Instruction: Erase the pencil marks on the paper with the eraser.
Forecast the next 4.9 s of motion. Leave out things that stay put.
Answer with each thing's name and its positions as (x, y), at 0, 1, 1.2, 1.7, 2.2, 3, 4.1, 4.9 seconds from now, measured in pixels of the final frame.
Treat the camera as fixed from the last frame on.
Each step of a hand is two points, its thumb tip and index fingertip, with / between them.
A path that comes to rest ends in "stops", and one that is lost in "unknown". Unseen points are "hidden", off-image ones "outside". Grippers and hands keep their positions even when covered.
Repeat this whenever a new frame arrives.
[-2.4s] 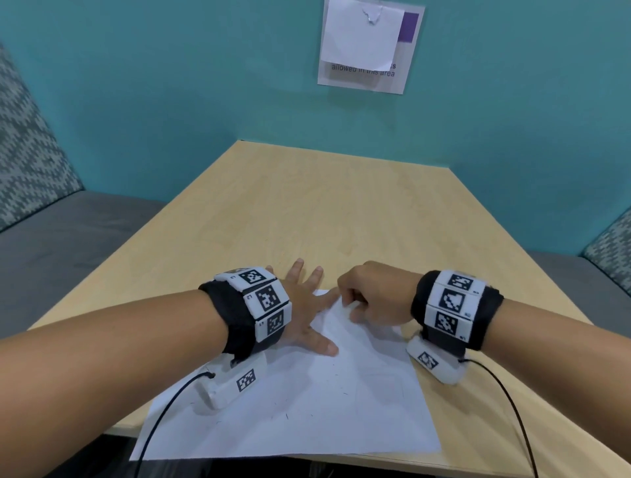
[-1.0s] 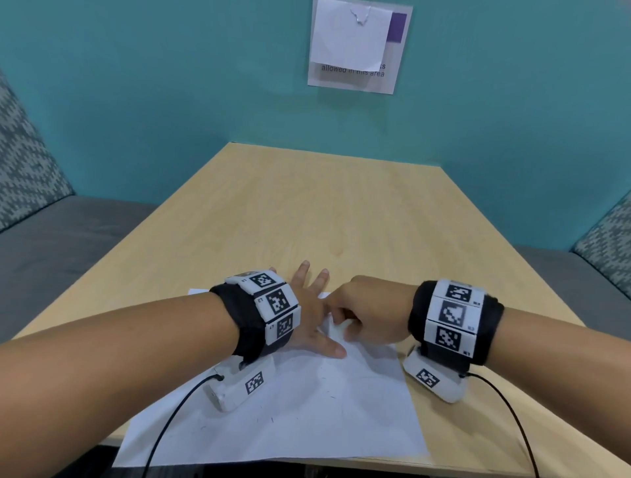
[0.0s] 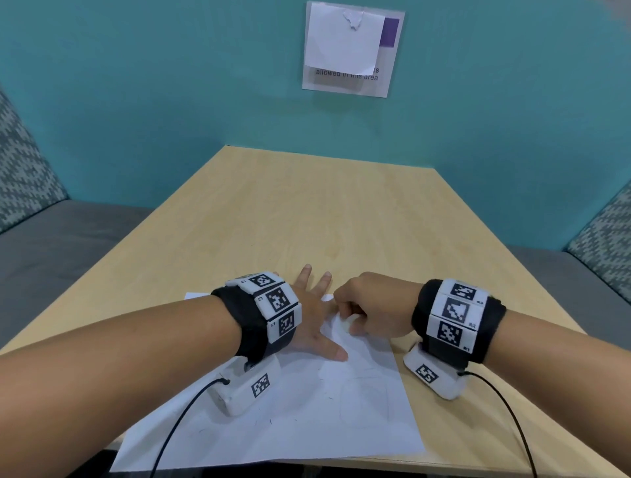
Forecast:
left hand: (344, 357)/(348, 295) (341, 364)/(350, 296) (341, 367)/(350, 295) (346, 372)/(359, 294) (351, 360)/(358, 297) (350, 360)/(357, 298) (349, 352)/(352, 292) (328, 378)/(335, 307)
right hand: (354, 321)/(352, 319) (356, 313)/(358, 308) (360, 306)/(361, 302) (362, 315)/(365, 311) (360, 318)/(364, 313) (360, 325)/(362, 323) (357, 320)/(354, 315) (340, 339)/(337, 338)

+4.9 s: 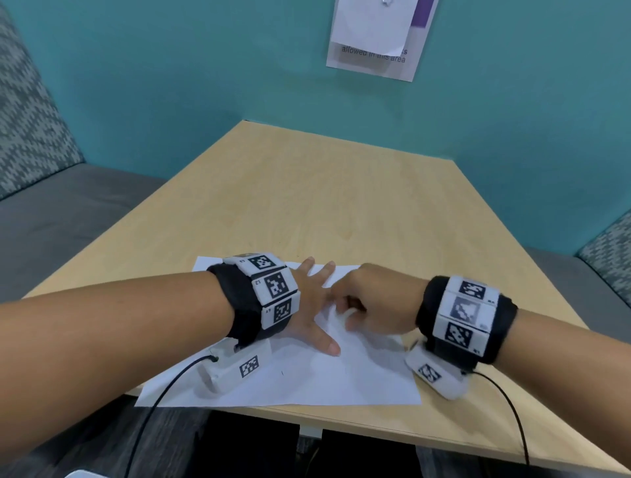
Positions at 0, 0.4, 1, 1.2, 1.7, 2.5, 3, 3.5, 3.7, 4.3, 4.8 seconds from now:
white sheet of paper: (284, 340) (288, 335) (288, 335) (288, 335) (291, 335) (295, 333) (293, 333) (293, 333) (293, 333) (279, 319) (278, 316)
left hand: (335, 351)/(346, 286) (337, 351)/(349, 286) (336, 349)/(347, 278) (336, 350)/(347, 278) (357, 351)/(370, 288) (354, 355)/(368, 289) (352, 354)/(371, 282) (351, 354)/(367, 280) (352, 353)/(364, 278) (332, 356)/(352, 281) (334, 358)/(352, 299)
right hand: (350, 316)/(348, 314) (353, 310)/(348, 308) (363, 314)/(358, 313) (360, 322)/(355, 319) (374, 306)/(373, 304) (376, 313)/(370, 308) (377, 322)/(372, 320) (381, 315)/(377, 310) (380, 320)/(376, 314) (363, 310)/(361, 302) (351, 338)/(346, 333)

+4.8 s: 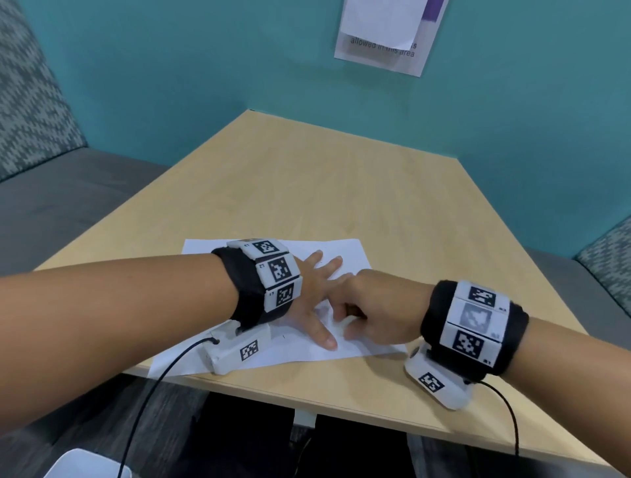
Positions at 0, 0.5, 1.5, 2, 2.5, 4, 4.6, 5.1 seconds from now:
left hand: (331, 346)/(351, 290) (330, 347)/(356, 283) (345, 346)/(366, 284) (341, 353)/(365, 294) (341, 351)/(369, 281) (353, 350)/(377, 288) stops
right hand: (349, 327)/(344, 322) (357, 303)/(353, 299) (368, 298)/(367, 296) (359, 336)/(355, 333) (374, 301)/(370, 295) (382, 303)/(380, 299) (382, 312)/(378, 306) (378, 336)/(373, 332)

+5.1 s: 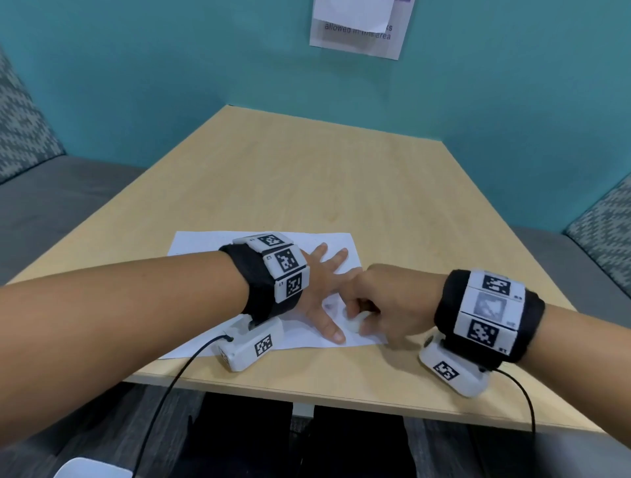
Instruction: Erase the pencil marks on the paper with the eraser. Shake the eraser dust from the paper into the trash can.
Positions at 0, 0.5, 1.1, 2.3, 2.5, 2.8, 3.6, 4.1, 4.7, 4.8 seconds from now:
white sheet of paper: (267, 291) (267, 291) (267, 291) (258, 294) (205, 331) (136, 373) outside outside (98, 477) (94, 476)
left hand: (339, 342)/(365, 277) (337, 343)/(364, 272) (337, 344)/(364, 269) (155, 304)/(112, 241) (83, 328)/outside outside outside outside outside/(49, 471) outside/(66, 454)
right hand: (363, 324)/(358, 319) (368, 307)/(363, 301) (372, 296)/(367, 291) (336, 367)/(344, 351) (300, 404)/(300, 378) (230, 473)/(226, 425) outside (96, 453)/(93, 455) (98, 445)/(100, 452) (93, 450)/(97, 456)

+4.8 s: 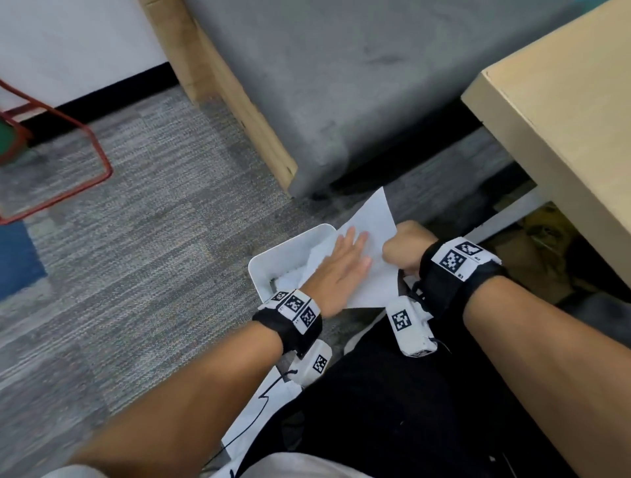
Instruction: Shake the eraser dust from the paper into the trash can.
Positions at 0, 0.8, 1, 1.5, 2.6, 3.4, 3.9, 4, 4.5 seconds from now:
white sheet of paper: (357, 258) (343, 262) (333, 251) (337, 259) (347, 257) (339, 253) (352, 253) (349, 261) (343, 267)
left hand: (367, 259)/(365, 233) (335, 286)/(329, 268) (370, 283)/(366, 248) (358, 270)/(346, 248) (309, 274)/(294, 262) (355, 322)/(341, 261) (326, 285)/(321, 274) (309, 296)/(291, 284) (363, 257)/(357, 238)
right hand: (389, 251)/(383, 255) (378, 255)/(369, 256) (373, 251)/(359, 254) (377, 252)/(361, 253) (391, 251)/(373, 250) (390, 250)/(372, 248) (396, 249)/(383, 251) (406, 249)/(390, 249) (392, 257)/(375, 253)

